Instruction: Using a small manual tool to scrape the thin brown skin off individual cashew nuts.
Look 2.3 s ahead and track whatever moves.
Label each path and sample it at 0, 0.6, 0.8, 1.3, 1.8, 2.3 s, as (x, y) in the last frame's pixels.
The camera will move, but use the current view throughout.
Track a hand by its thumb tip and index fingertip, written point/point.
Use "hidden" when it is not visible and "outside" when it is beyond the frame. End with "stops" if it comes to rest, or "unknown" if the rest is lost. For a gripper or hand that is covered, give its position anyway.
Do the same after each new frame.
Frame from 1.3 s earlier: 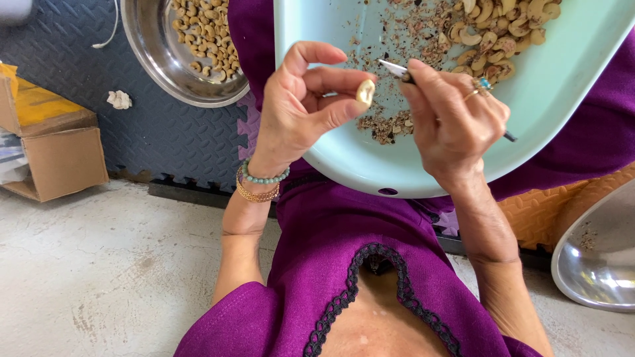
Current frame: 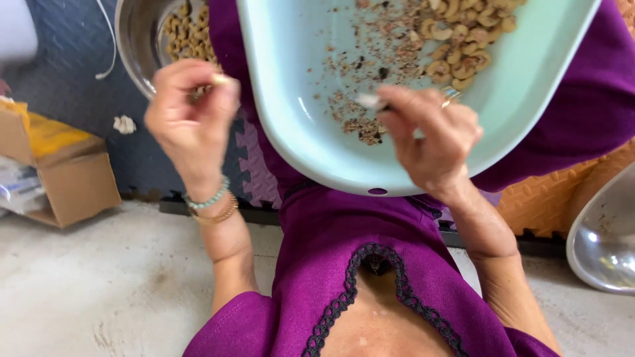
small black-handled scraping knife: (409, 115) (529, 106) (516, 104) (497, 93) (417, 53) (418, 54)
pale cashew nut: hidden hidden hidden outside (381, 56) (390, 48)
left hand: (232, 80)/(220, 70) outside outside outside (374, 69)/(384, 42) (366, 57)/(379, 47)
right hand: (382, 109)/(384, 92) (549, 102)/(536, 85) (536, 92)/(522, 82) (508, 72)/(498, 62) (388, 55)/(400, 25) (387, 62)/(397, 41)

